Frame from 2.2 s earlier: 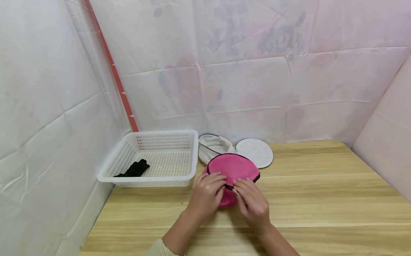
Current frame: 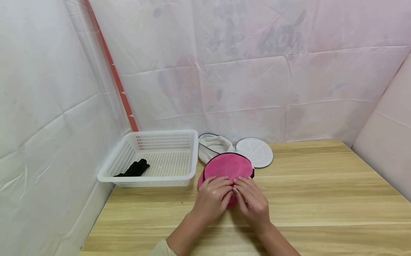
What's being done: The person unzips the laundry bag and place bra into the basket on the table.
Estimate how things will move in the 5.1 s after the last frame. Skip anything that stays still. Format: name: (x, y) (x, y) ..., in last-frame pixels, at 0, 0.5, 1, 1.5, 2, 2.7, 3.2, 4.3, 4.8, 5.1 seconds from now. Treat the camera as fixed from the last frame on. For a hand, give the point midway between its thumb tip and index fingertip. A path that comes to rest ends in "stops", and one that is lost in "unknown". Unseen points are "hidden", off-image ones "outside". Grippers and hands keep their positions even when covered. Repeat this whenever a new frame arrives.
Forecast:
right hand: (242, 191) (247, 187) (245, 189) (242, 191) (243, 190) (248, 186) (244, 189) (253, 183) (258, 178) (253, 182)

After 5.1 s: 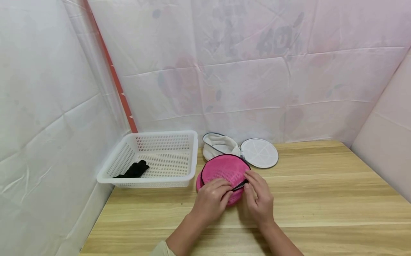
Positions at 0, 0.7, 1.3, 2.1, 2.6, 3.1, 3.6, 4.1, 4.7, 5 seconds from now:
pink mesh laundry bag: (225, 178) (225, 178) (227, 180) (227, 181) (228, 184) (228, 184) (227, 186) (226, 186) (224, 181) (225, 182)
rolled black bra: hidden hidden (228, 179) (228, 179) (231, 182) (235, 183) (232, 169) (223, 151) (180, 146) (168, 152)
left hand: (239, 193) (231, 193) (230, 197) (232, 193) (236, 183) (239, 187) (242, 169) (228, 144) (190, 137) (176, 145)
right hand: (253, 182) (249, 187) (266, 181) (256, 184) (255, 186) (256, 182) (255, 180) stops

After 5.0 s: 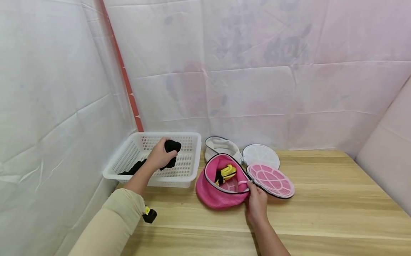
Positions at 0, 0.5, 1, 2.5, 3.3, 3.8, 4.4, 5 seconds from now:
rolled black bra: (171, 153) (162, 165) (158, 166) stops
yellow and black bra: (226, 174) (226, 174) (226, 174) (228, 173) (227, 174) (229, 167) (219, 151) (186, 148)
left hand: (179, 147) (166, 165) (160, 165) (232, 174) (230, 180) (240, 171) (225, 143) (199, 143)

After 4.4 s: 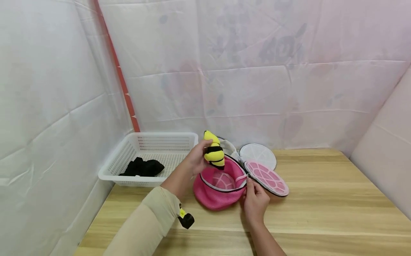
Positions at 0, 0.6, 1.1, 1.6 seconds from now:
yellow and black bra: (215, 151) (182, 147) (175, 163) (175, 169)
left hand: (222, 142) (195, 143) (183, 165) (180, 170)

